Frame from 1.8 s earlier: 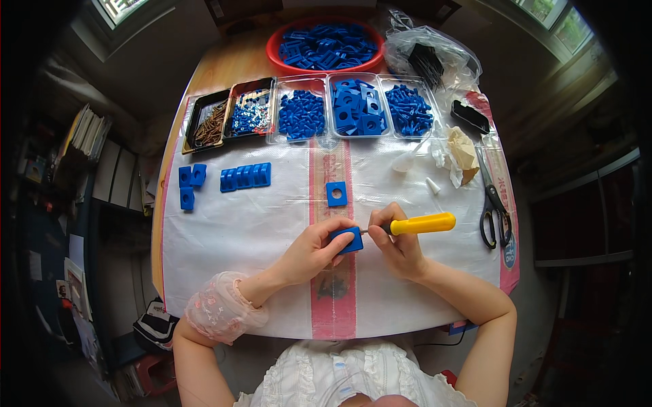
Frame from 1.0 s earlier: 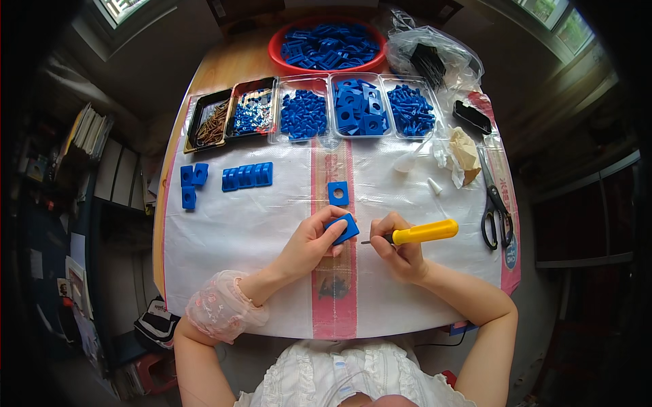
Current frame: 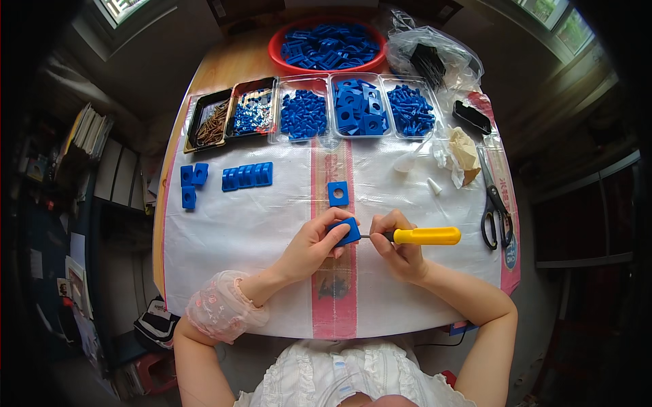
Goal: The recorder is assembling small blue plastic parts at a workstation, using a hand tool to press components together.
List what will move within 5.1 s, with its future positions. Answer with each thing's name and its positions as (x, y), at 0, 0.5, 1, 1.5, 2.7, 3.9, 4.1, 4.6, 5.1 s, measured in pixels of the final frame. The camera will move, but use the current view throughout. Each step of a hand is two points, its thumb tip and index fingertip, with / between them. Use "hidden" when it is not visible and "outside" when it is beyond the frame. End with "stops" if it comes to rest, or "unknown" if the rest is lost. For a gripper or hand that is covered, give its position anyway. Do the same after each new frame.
yellow-handled screwdriver: (413, 236) (421, 242) (466, 230) (461, 227) stops
blue square block with round hole: (344, 231) (343, 227) (347, 225) (348, 224) (352, 232) (358, 238) stops
left hand: (348, 228)/(356, 225) (346, 224)/(353, 219) (352, 231)/(354, 218) (348, 226)/(355, 215) (344, 224)/(356, 228) (357, 241)/(366, 231) (353, 239)/(367, 227) (350, 229)/(368, 225) (358, 242)/(362, 229)
right hand: (371, 236)/(379, 235) (378, 225)/(388, 223) (471, 201)/(471, 199) (462, 209)/(457, 203) (358, 246)/(352, 218) (358, 254)/(359, 225) stops

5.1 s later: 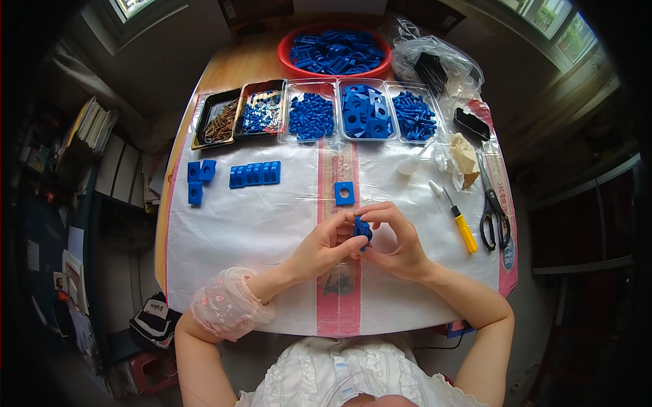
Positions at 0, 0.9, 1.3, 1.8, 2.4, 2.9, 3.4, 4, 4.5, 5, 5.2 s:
blue square block with round hole: (363, 232) (362, 229) (362, 237) (362, 234) (212, 207) (210, 198) stops
blue ridged plastic piece: (272, 172) (272, 172) (272, 172) (272, 172) (272, 172) (272, 172) (272, 172) (272, 172) (280, 178) (330, 234) (353, 255)
left hand: (363, 240)/(367, 228) (365, 245)/(369, 224) (366, 242)/(371, 227) (366, 243)/(367, 223) (226, 211)/(211, 202) (217, 199)/(201, 190) (216, 196)/(199, 186) (253, 188)/(253, 169) (276, 191)/(282, 164) (330, 249)/(322, 204) (350, 269)/(346, 225)
right hand: (363, 248)/(365, 221) (361, 249)/(367, 218) (363, 251)/(363, 221) (362, 251)/(367, 217) (364, 243)/(366, 207) (364, 242)/(363, 211) (365, 242)/(361, 215) (364, 241)/(360, 221) (365, 240)/(360, 226) (363, 243)/(356, 223) (362, 251)/(350, 239)

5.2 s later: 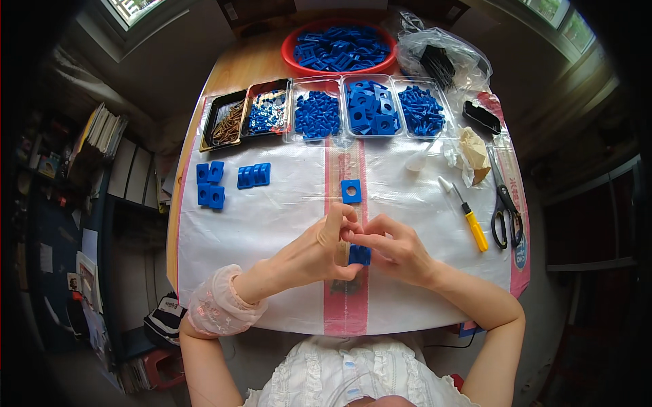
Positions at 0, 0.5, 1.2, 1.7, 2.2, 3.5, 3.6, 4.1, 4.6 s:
left hand: (358, 268)/(353, 224) (358, 262)/(362, 233) (351, 255)/(364, 240) (348, 255)/(365, 238) (354, 253)/(366, 237) (353, 238)/(359, 233) stops
right hand: (371, 250)/(357, 238) (372, 248)/(368, 238) stops

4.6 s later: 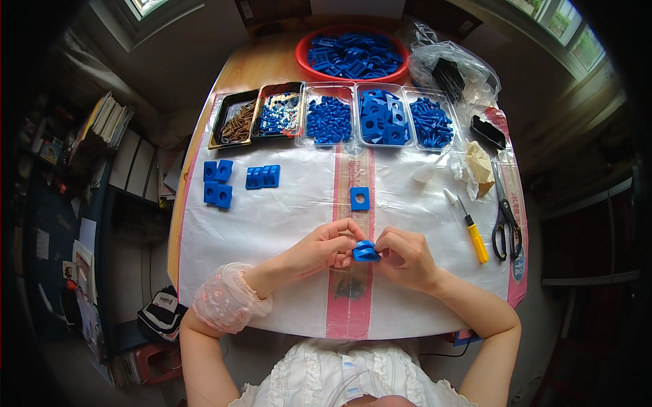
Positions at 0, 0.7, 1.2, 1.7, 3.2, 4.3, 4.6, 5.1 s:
blue ridged plastic piece: (367, 251) (365, 254) (366, 253) (368, 251) (368, 256) (322, 231) stops
left hand: (358, 242)/(363, 240) (357, 246)/(365, 242) (359, 253)/(365, 246) (358, 257)/(362, 247) (363, 255)/(366, 246) (323, 231)/(319, 216) (307, 233)/(301, 217) (267, 187)/(267, 164)

